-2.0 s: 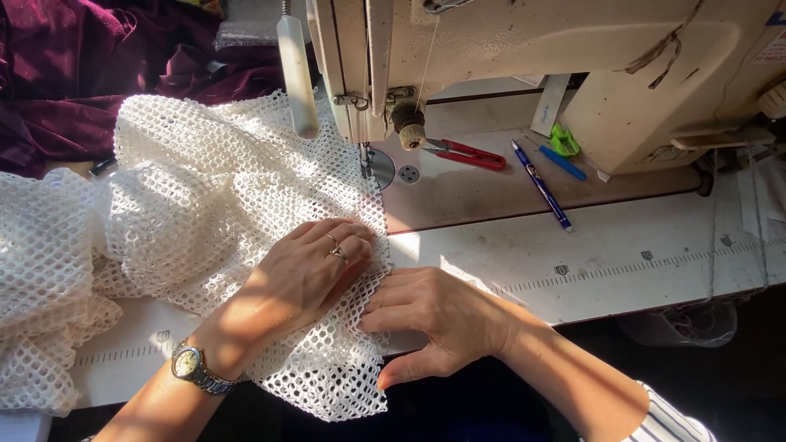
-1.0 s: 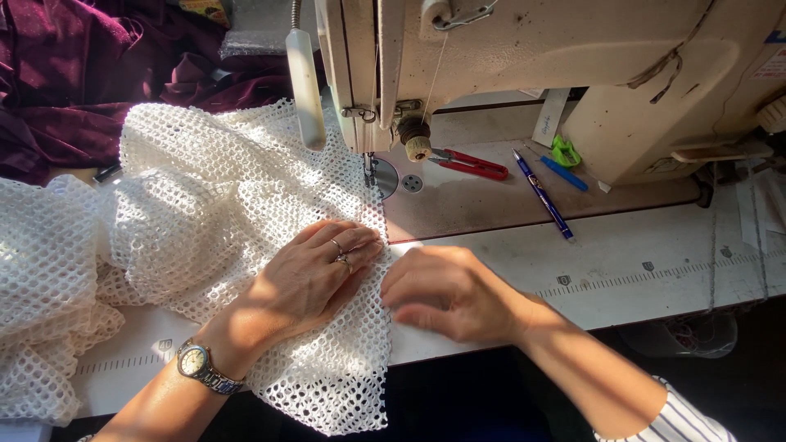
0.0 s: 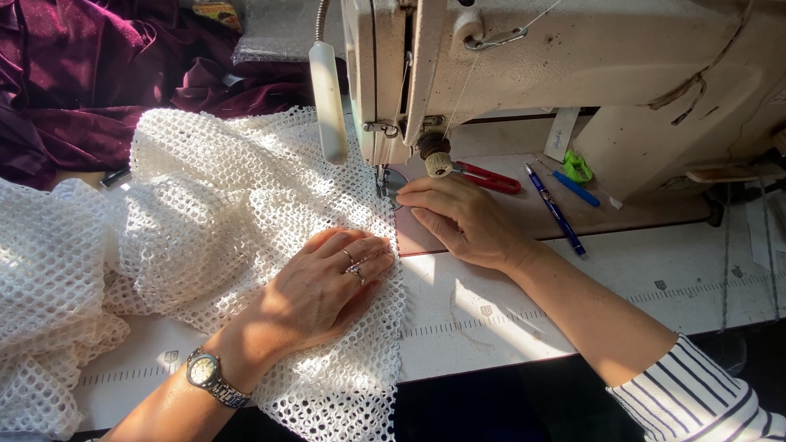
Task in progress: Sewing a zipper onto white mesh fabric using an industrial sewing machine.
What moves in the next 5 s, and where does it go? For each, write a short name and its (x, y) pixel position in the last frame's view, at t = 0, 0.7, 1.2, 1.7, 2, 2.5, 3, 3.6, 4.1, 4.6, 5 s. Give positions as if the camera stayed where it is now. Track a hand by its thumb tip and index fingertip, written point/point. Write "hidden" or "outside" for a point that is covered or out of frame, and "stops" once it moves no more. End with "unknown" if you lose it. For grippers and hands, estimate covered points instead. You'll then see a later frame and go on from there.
left hand: (381, 282)/(387, 265) (378, 279)/(381, 264) (380, 277)/(385, 257) (373, 266)/(365, 258) (375, 269)/(379, 246) (376, 273)/(382, 250) (381, 279)/(387, 249) stops
right hand: (416, 211)/(398, 206) (410, 215)/(399, 216) (409, 236)/(401, 240) (412, 238)/(399, 240) (413, 234)/(402, 234) (412, 239)/(396, 237) (414, 238)/(396, 237) (413, 224)/(402, 230) (409, 218)/(400, 220) (409, 218)/(395, 217) (407, 224)/(395, 225)

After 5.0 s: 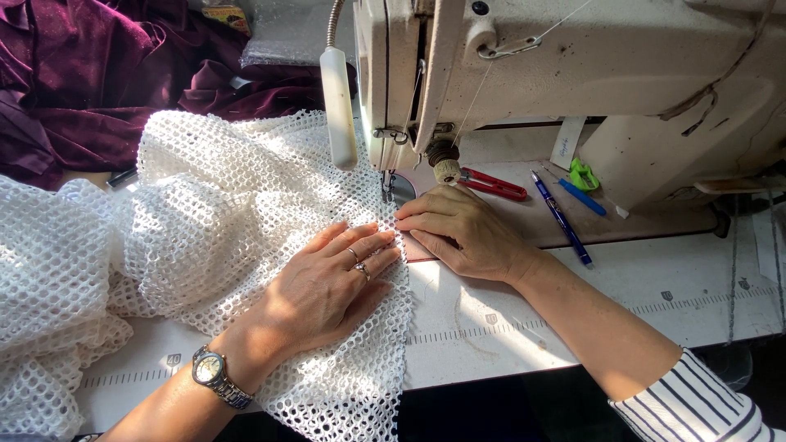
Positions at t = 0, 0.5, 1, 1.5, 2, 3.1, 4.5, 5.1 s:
white mesh fabric: (241, 247) (237, 241) (238, 240) (238, 238) (239, 238) (237, 230) stops
left hand: (385, 288)/(396, 252) (384, 266)/(392, 229) (385, 263)/(392, 231) (387, 266)/(384, 241) (388, 268)/(391, 243) (382, 249)/(386, 222) (372, 249)/(380, 238) (375, 235)/(384, 217)
right hand: (413, 229)/(400, 230) (416, 219)/(395, 213) (417, 217)/(404, 218) (419, 218)/(405, 218) (414, 228)/(402, 228) (418, 217)/(402, 213) (414, 224)/(400, 225) (415, 219)/(398, 210)

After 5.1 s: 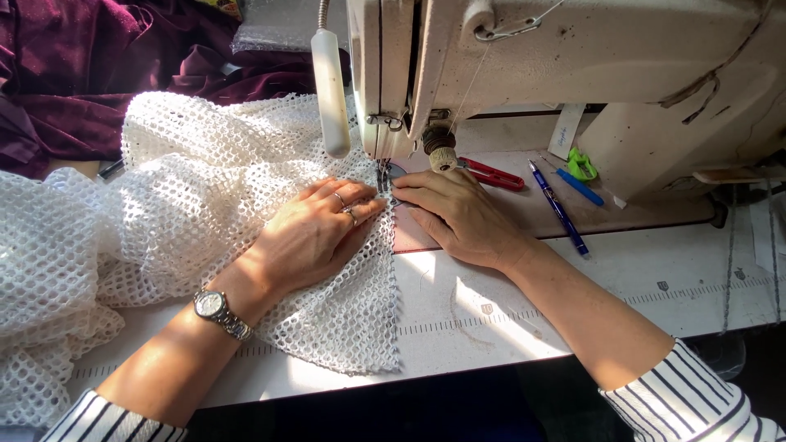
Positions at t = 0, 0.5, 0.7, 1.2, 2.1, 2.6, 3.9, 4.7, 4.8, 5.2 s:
white mesh fabric: (227, 219) (212, 244) (200, 251) (198, 229) (220, 251) (231, 241) (230, 228) (227, 219) stops
left hand: (370, 225)/(380, 207) (270, 262)/(267, 245) (270, 353)/(272, 340) (221, 248)/(215, 239) (210, 328)/(215, 329) (381, 281)/(375, 239) (371, 284)/(397, 245) (371, 261)/(391, 226) stops
right hand: (411, 209)/(394, 200) (410, 342)/(391, 291) (378, 354)/(373, 338) (406, 280)/(407, 287) (429, 237)/(426, 246) (437, 245)/(422, 248) (411, 228)/(390, 211) (412, 217)/(393, 193) (413, 214)/(392, 194) (410, 227)/(392, 217)

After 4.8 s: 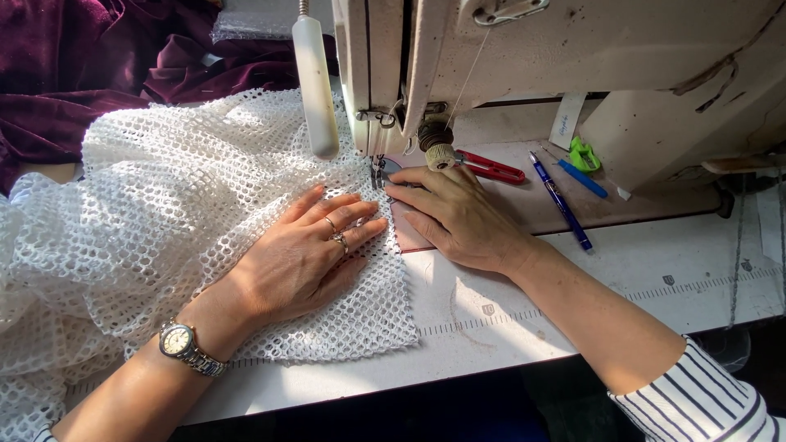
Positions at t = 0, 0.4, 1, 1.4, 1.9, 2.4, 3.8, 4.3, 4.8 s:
left hand: (365, 263)/(385, 225) (367, 262)/(385, 224) (363, 242)/(378, 210) (364, 240)/(378, 206) (346, 194)/(322, 167) (310, 190)/(314, 178) (362, 284)/(383, 254) (362, 275)/(377, 250) (370, 276)/(406, 239)
right hand: (408, 212)/(385, 191) (405, 226)/(386, 216) (406, 218)/(382, 196) (411, 214)/(391, 202) (405, 226)/(391, 224) (414, 226)/(392, 221) (414, 217)/(398, 221) stops

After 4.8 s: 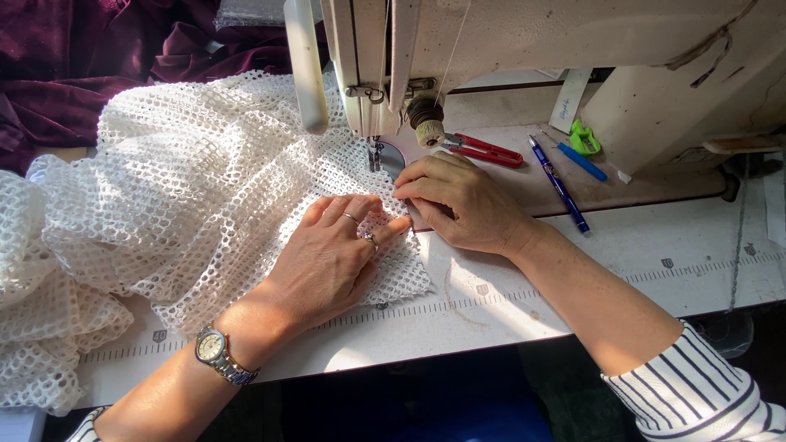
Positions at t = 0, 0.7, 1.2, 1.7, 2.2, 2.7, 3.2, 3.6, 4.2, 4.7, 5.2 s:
white mesh fabric: (205, 203) (200, 202) (200, 201) (197, 200) (196, 196) (196, 193) (196, 191) (193, 186) stops
left hand: (367, 256)/(403, 220) (344, 257)/(383, 232) (345, 265)/(385, 224) (345, 265)/(388, 227) (339, 237)/(381, 197) (340, 238)/(381, 198) (343, 234)/(378, 200) (337, 214)/(375, 181) (341, 217)/(372, 185) (343, 212)/(369, 189) (347, 200)/(357, 188)
right hand: (410, 198)/(398, 202) (412, 224)/(397, 228) (412, 221)/(397, 226) (400, 202)/(385, 201) (403, 194)/(380, 178) (407, 186)/(390, 184) (400, 194)/(386, 192) (403, 190)/(383, 177) (401, 195)/(385, 197) (403, 193)/(384, 193) (403, 203)/(385, 205)

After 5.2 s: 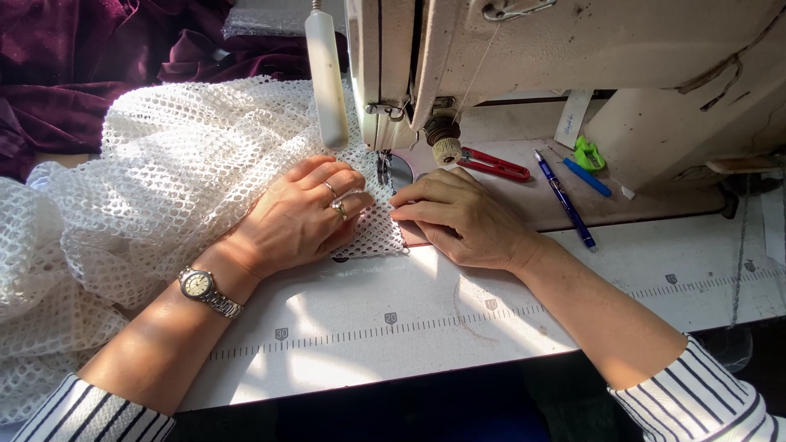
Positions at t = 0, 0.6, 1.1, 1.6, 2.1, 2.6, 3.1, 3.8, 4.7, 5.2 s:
left hand: (357, 213)/(367, 201) (366, 255)/(369, 236) (362, 254)/(384, 230) (365, 261)/(396, 233) (361, 262)/(391, 233) (365, 260)/(390, 235) (357, 261)/(386, 226) (352, 258)/(385, 229) (341, 243)/(384, 213) (348, 247)/(387, 225)
right hand: (415, 217)/(396, 219) (417, 210)/(399, 216) (422, 203)/(407, 206) (423, 201)/(409, 203) (419, 206)/(400, 206) (415, 214)/(395, 215) (419, 212)/(402, 215) (416, 213)/(398, 214) (421, 215)/(402, 218) (423, 230)/(399, 236)

